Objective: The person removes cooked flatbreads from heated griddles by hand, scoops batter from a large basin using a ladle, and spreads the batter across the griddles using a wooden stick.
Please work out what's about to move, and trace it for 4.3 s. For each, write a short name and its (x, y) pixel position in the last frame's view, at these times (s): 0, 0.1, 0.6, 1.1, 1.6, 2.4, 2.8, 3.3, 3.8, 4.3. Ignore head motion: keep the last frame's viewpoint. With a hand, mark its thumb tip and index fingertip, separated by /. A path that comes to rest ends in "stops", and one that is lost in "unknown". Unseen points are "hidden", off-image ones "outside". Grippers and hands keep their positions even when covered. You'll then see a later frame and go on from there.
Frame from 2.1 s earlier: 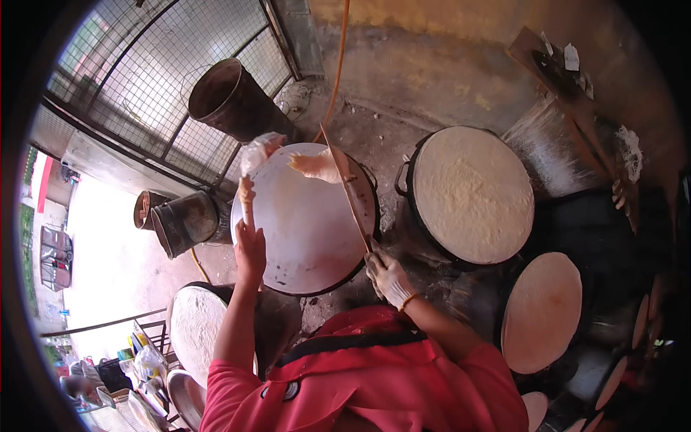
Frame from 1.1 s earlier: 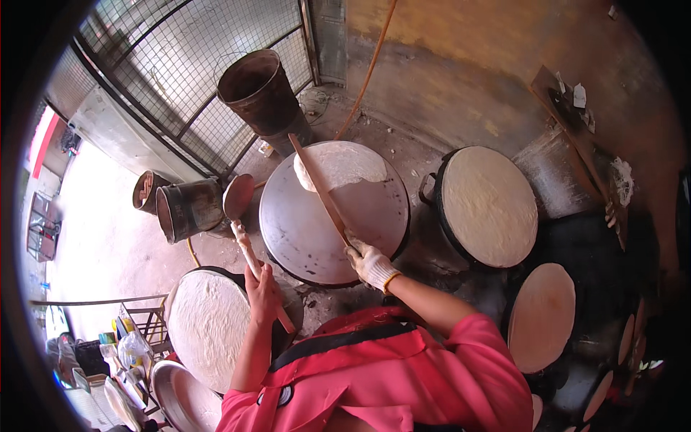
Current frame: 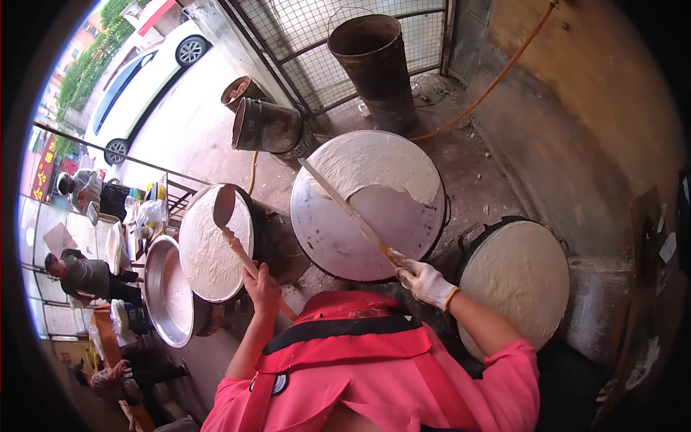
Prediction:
metal ladle with wooden handle: (236, 244) (233, 250) (239, 249) (241, 246) (246, 259) (232, 260) (208, 278) (223, 283) (239, 292) (254, 292)
flat wooden spreading stick: (351, 214) (372, 196) (369, 189) (353, 213) (348, 233) (297, 249) (351, 280) (371, 285) (405, 286) (428, 223)
left hand: (262, 264)/(256, 264) (261, 267)/(254, 267) (265, 262)/(258, 264) (267, 259)/(261, 261) (270, 271)/(264, 272) (249, 281)/(246, 278) (224, 292)/(222, 289) (243, 302)/(240, 297) (260, 308)/(255, 305) (274, 311)/(269, 307)
right hand: (397, 266)/(392, 247) (407, 253)/(403, 236) (410, 241)/(400, 228) (412, 244)/(398, 231) (420, 252)/(406, 243) (321, 313)/(322, 288) (351, 344)/(362, 324) (378, 348)/(387, 328) (411, 347)/(420, 328) (423, 283)/(436, 264)

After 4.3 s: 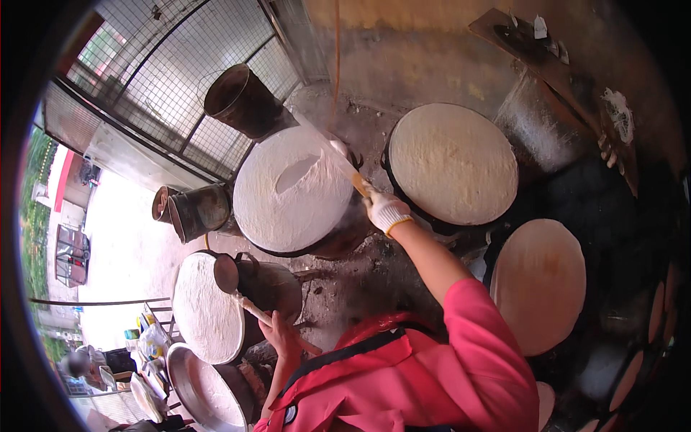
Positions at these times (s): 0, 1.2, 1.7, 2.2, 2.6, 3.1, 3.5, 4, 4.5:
metal ladle with wooden handle: (249, 306) (260, 277) (253, 247) (245, 260) (234, 267) (212, 326) (212, 374) (252, 384) (322, 362)
flat wooden spreading stick: (335, 157) (293, 200) (327, 201) (264, 225) (298, 189) (298, 256) (276, 308) (251, 403) (309, 380)
left hand: (274, 312)/(270, 313) (283, 295)/(279, 293) (264, 256)/(263, 270) (253, 262)/(250, 282) (255, 293)/(254, 284) (240, 352)/(238, 347) (232, 393)/(232, 391) (259, 399)/(271, 408) (308, 376)/(314, 381)
right hand: (367, 200)/(367, 183) (331, 240)/(328, 224) (372, 248)/(365, 234) (330, 263)/(318, 242) (339, 228)/(332, 212) (353, 288)/(347, 271) (313, 359)/(313, 343) (323, 409)/(322, 393) (562, 341)/(572, 342)

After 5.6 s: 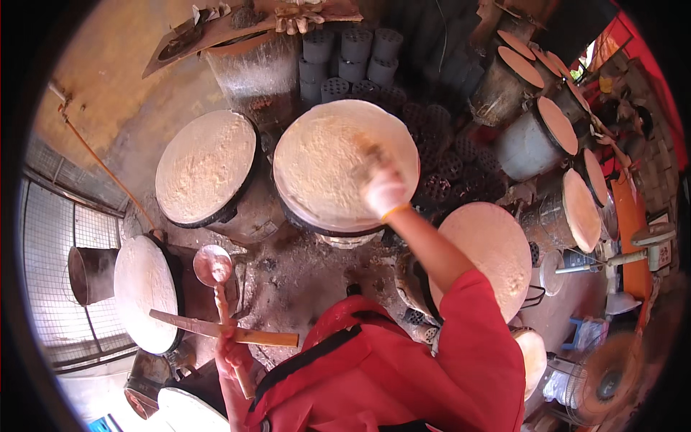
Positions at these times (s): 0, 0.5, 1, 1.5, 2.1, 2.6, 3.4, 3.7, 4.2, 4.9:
metal ladle with wooden handle: (222, 307) (241, 284) (242, 338) (331, 388) (440, 396) (428, 428) outside outside outside outside
flat wooden spreading stick: (222, 332) (243, 310) (249, 371) (322, 404) (429, 410) outside outside outside outside outside
round flatbread with a browned spot: (345, 160) (348, 160) (453, 200) (535, 360) (527, 385) (508, 371) stops
left hand: (226, 326)/(233, 320) (245, 307)/(249, 300) (257, 367)/(260, 357) (325, 400)/(327, 406) (427, 406)/(438, 408) outside outside outside outside outside
right hand: (363, 173)/(374, 150) (401, 126)/(410, 106) (512, 226)/(524, 205) (572, 369)/(583, 357) (509, 415)/(510, 410) (487, 423)/(490, 417) outside outside outside outside

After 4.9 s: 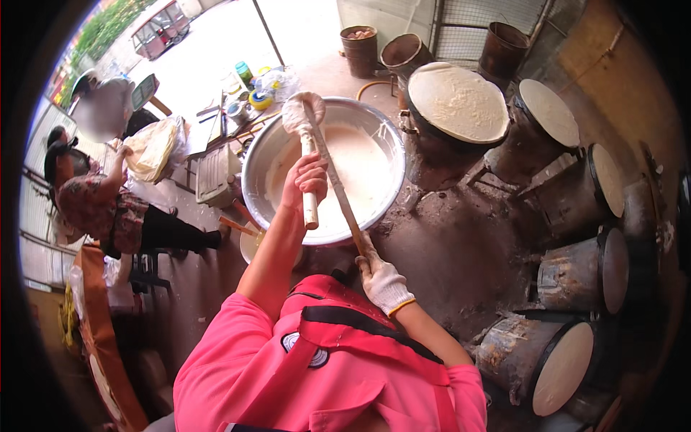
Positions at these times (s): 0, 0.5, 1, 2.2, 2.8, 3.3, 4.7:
metal ladle with wooden handle: (308, 149) (233, 85) (258, 134) (625, 276) (625, 285) (636, 240) (634, 230)
flat wooden spreading stick: (338, 186) (329, 107) (387, 131) (582, 338) (609, 322) (621, 292) (626, 268)
left hand: (316, 150)/(301, 168) (246, 100)/(248, 95) (265, 157)/(267, 152) (617, 274)/(621, 275) (620, 287)/(621, 283) (630, 243)/(633, 241) (627, 236)/(628, 234)
right hand: (361, 260)/(366, 233) (361, 217)/(370, 185) (375, 209)/(378, 209) (546, 350)/(547, 350) (586, 321)/(585, 325) (610, 289)/(607, 294) (614, 280)/(612, 281)

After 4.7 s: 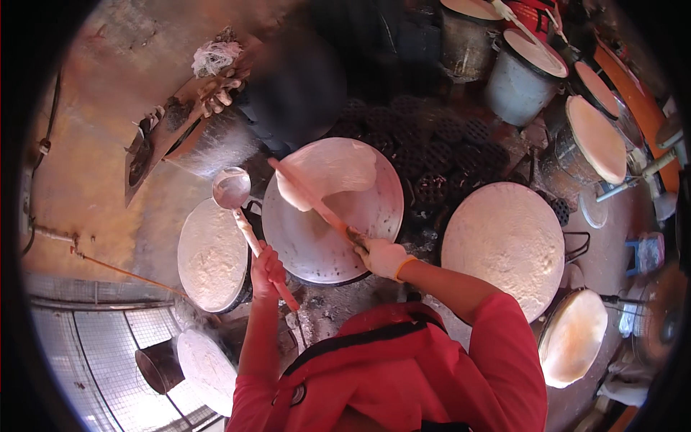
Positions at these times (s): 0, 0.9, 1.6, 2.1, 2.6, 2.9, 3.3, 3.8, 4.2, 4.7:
metal ladle with wooden handle: (246, 230) (235, 280) (237, 289) (242, 311) (249, 298) (239, 313) (225, 339) (230, 344) (247, 339) (264, 338)
flat wooden spreading stick: (318, 206) (327, 212) (321, 197) (326, 211) (382, 251) (340, 276) (337, 302) (368, 263) (396, 259) (386, 205)
left hand: (268, 248)/(263, 245) (259, 280)/(255, 283) (261, 288)/(256, 292) (266, 307)/(261, 312) (272, 300)/(266, 300) (263, 316)/(258, 316) (245, 342)/(241, 341) (254, 345)/(248, 343) (271, 340)/(264, 338) (288, 340)/(282, 339)
right hand: (359, 248)/(357, 234) (385, 235)/(375, 224) (378, 208)/(366, 201) (382, 203)/(372, 201) (464, 269)/(449, 257) (370, 305)/(364, 284) (361, 333)/(361, 313) (404, 325)/(404, 304) (436, 310)/(434, 285) (415, 259)/(415, 237)

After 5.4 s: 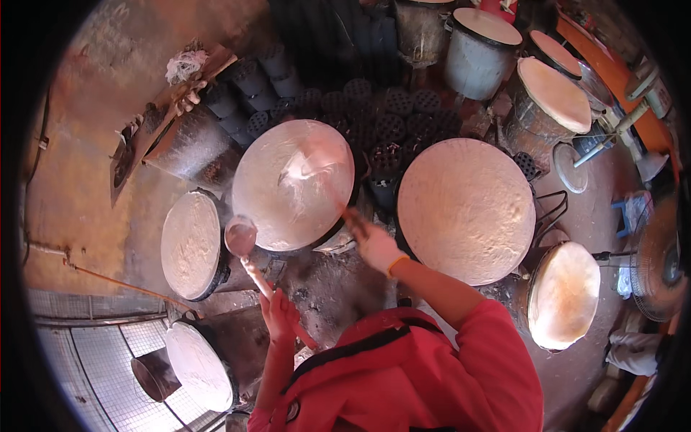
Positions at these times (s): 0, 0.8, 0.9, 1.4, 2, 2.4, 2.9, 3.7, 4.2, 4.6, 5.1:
metal ladle with wooden handle: (258, 278) (248, 233) (255, 237) (249, 259) (244, 357) (278, 429) outside outside outside outside outside
flat wooden spreading stick: (337, 200) (343, 201) (336, 215) (278, 206) (309, 200) (283, 275) outside outside outside outside outside
round pale flatbread: hidden hidden hidden outside outside outside outside outside outside (267, 420) (563, 332)
left hand: (278, 292)/(273, 284) (251, 243)/(251, 258) (260, 245)/(263, 256) (251, 279)/(254, 266) (267, 378)/(260, 364) outside outside outside outside outside outside
right hand: (351, 233)/(351, 215) (372, 240)/(367, 226) (363, 249)/(360, 235) (331, 248)/(326, 230) (353, 250)/(348, 234) (350, 307)/(342, 297) outside outside outside (292, 401)/(282, 383) (618, 300)/(620, 294)

